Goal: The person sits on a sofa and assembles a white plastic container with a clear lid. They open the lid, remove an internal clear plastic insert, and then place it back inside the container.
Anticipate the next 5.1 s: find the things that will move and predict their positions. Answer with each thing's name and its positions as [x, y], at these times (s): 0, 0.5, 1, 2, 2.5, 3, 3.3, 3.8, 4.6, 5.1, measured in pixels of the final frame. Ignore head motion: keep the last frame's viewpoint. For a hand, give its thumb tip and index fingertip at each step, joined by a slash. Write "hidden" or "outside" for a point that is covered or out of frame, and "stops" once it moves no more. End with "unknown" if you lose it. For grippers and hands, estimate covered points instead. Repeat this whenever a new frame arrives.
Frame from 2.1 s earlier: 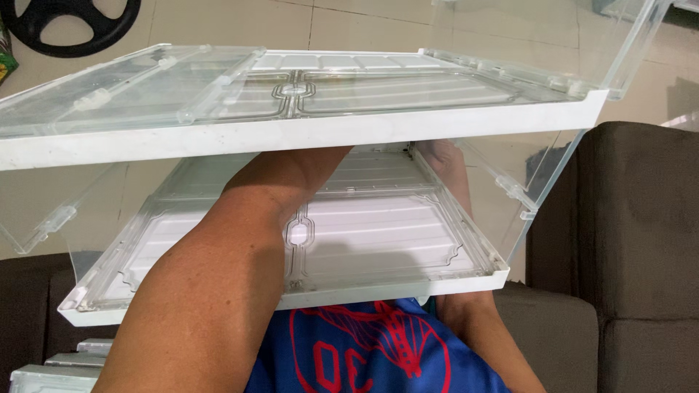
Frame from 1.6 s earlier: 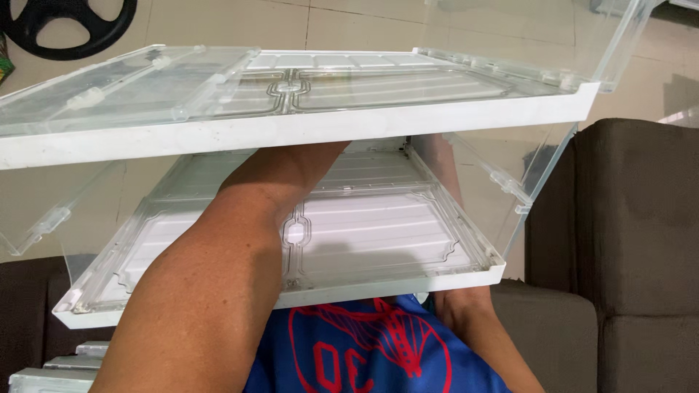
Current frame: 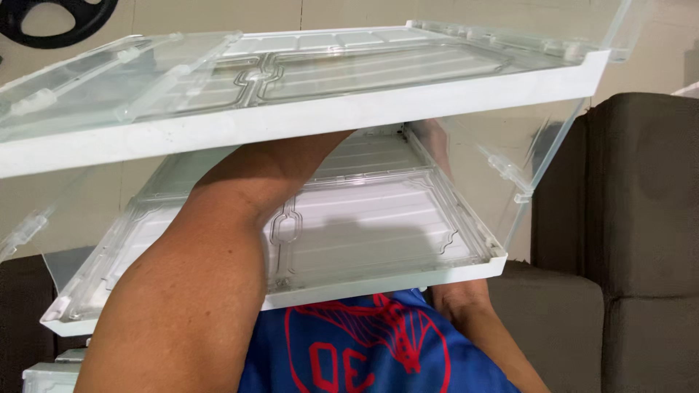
white plastic container with clear panels: [317, 158] [316, 156] [318, 147] [297, 131] [279, 134] [283, 146] stops
left hand: [393, 93]/[406, 71] [397, 92]/[410, 71] [392, 93]/[405, 80] [350, 218]/[309, 185] [280, 248]/[284, 224] [294, 263]/[294, 242] [290, 256]/[295, 239] [283, 251]/[291, 236] stops
right hand: [407, 122]/[404, 116] [404, 128]/[404, 117] [414, 115]/[406, 107] [412, 103]/[412, 84] [413, 92]/[402, 86] [417, 92]/[399, 88] [417, 89]/[403, 91] [425, 82]/[412, 85] [428, 81]/[417, 92] [420, 89]/[409, 90]

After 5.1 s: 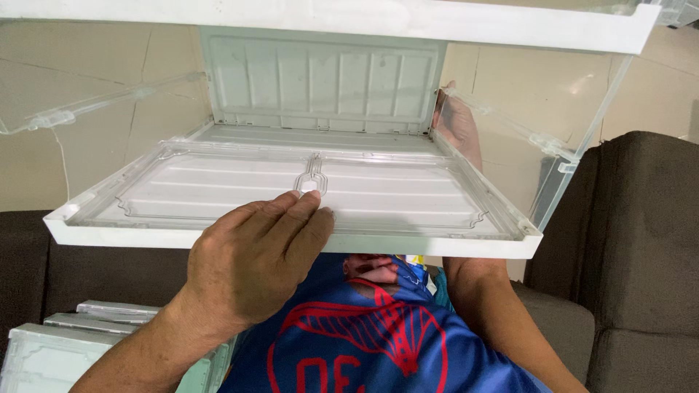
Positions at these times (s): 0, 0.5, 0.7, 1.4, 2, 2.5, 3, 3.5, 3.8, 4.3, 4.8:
white plastic container with clear panels: [315, 129] [316, 128] [317, 128] [315, 125] [319, 137] [325, 141] [329, 146] [328, 146] [332, 150] stops
left hand: [317, 230]/[321, 211] [318, 231]/[322, 212] [318, 231]/[322, 212] [349, 244]/[342, 203] [400, 119]/[399, 82] [409, 134]/[404, 93] [412, 127]/[398, 91] [421, 111]/[414, 81] [413, 94]/[403, 72] [388, 90]/[384, 84] [367, 101]/[355, 106]
right hand: [447, 90]/[436, 90] [444, 95]/[431, 96] [446, 94]/[432, 89] [446, 92]/[430, 88] [436, 106]/[426, 104] [428, 113]/[429, 105] [430, 112]/[426, 116] [433, 122]/[435, 117] [431, 123]/[426, 123] [437, 120]/[429, 122] [434, 153]/[434, 149]

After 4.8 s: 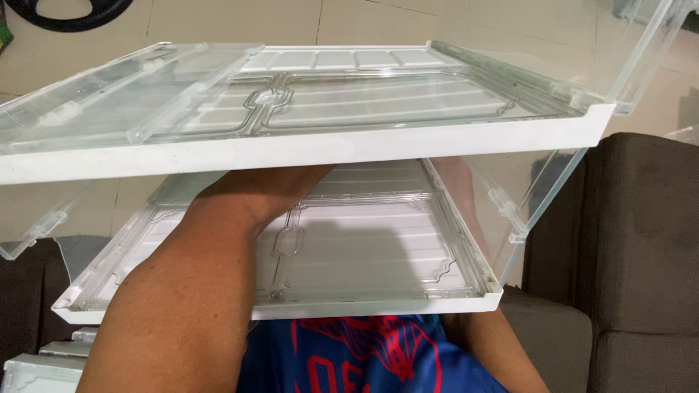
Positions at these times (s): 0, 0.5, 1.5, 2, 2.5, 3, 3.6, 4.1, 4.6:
white plastic container with clear panels: [322, 177] [320, 183] [326, 191] [326, 192] [321, 192] [314, 190] [275, 182] [313, 172] [319, 175]
left hand: [346, 140]/[338, 137] [342, 140]/[334, 139] [320, 166]/[311, 168] [323, 163]/[312, 163] [329, 159]/[316, 154] [326, 156]/[316, 149] unknown
right hand: [424, 167]/[424, 163] [423, 157]/[430, 157] [445, 191]/[438, 166] [448, 164]/[432, 165] [452, 162]/[426, 169] [442, 157]/[422, 164] [395, 145]/[393, 136] [419, 137]/[423, 131] [416, 142]/[408, 128]

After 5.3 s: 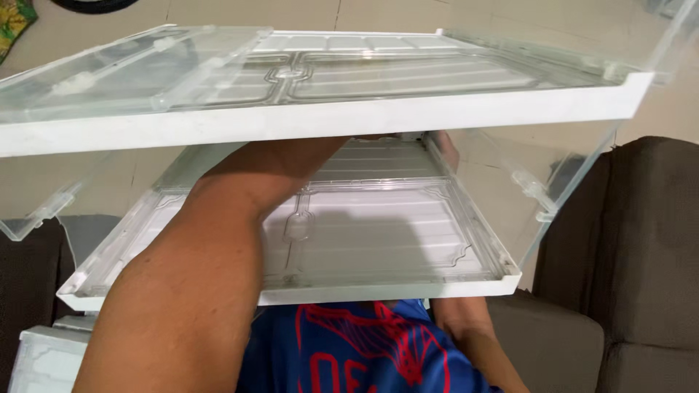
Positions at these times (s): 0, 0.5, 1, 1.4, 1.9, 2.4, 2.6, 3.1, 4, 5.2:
white plastic container with clear panels: [333, 158] [341, 157] [339, 161] [340, 164] [347, 169] [344, 169] [347, 168] [345, 168] [344, 166] [357, 166]
right hand: [419, 132]/[421, 116] [429, 142]/[438, 125] [439, 137]/[433, 129] [442, 138]/[439, 126] [444, 146]/[440, 140] [461, 139]/[451, 130] [437, 142]/[437, 135] [444, 138]/[436, 131] [446, 137]/[447, 126] [446, 133]/[459, 109]

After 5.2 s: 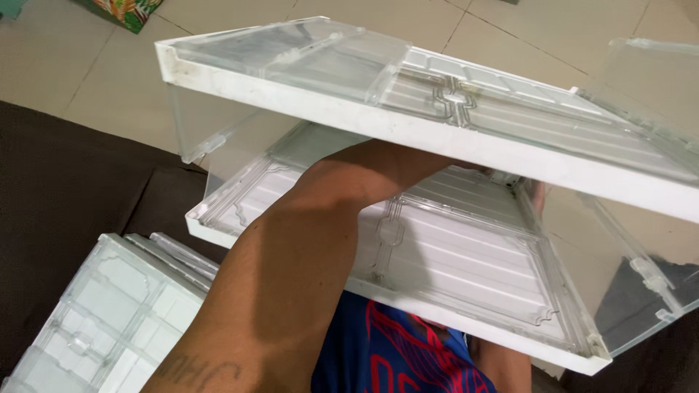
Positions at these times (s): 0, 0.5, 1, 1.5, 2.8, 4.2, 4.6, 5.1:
white plastic container with clear panels: [421, 180] [419, 171] [409, 162] [411, 150] [432, 125] [445, 133] [459, 127] [447, 124]
right hand: [519, 171]/[535, 153] [511, 179]/[526, 159] [505, 179]/[526, 157] [513, 171]/[529, 151] [636, 228]/[685, 185] [666, 250]/[677, 227] [654, 228]/[684, 198] [622, 236]/[658, 217]

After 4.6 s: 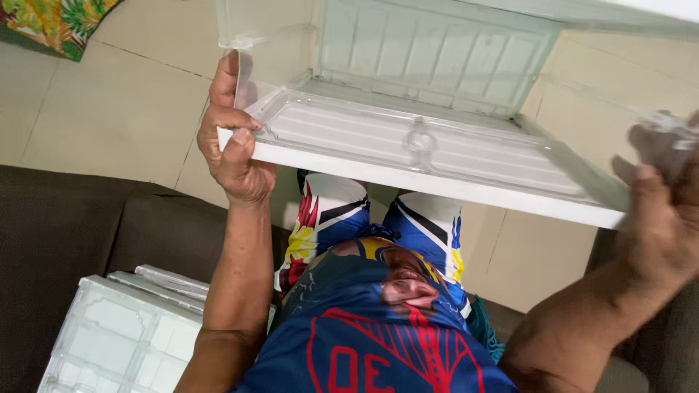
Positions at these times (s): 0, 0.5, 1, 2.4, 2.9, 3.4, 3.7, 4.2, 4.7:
white plastic container with clear panels: [431, 98] [418, 97] [423, 104] [454, 89] [453, 98] [457, 93] [455, 88] [465, 91] [472, 96]
left hand: [246, 136]/[254, 133] [238, 145]/[246, 150] [248, 139]/[261, 133] [259, 129]/[224, 58] [266, 125]/[235, 61] [271, 123]/[246, 62] [265, 114]/[254, 75] [274, 104]/[274, 70] [268, 109]/[271, 75]
right hand: [643, 166]/[671, 131] [613, 181]/[647, 156] [651, 181]/[656, 160] [378, 129]/[398, 114] [410, 98]/[422, 31] [418, 112]/[421, 41] [423, 102]/[422, 40] [428, 100]/[427, 42] [460, 122]/[460, 79]

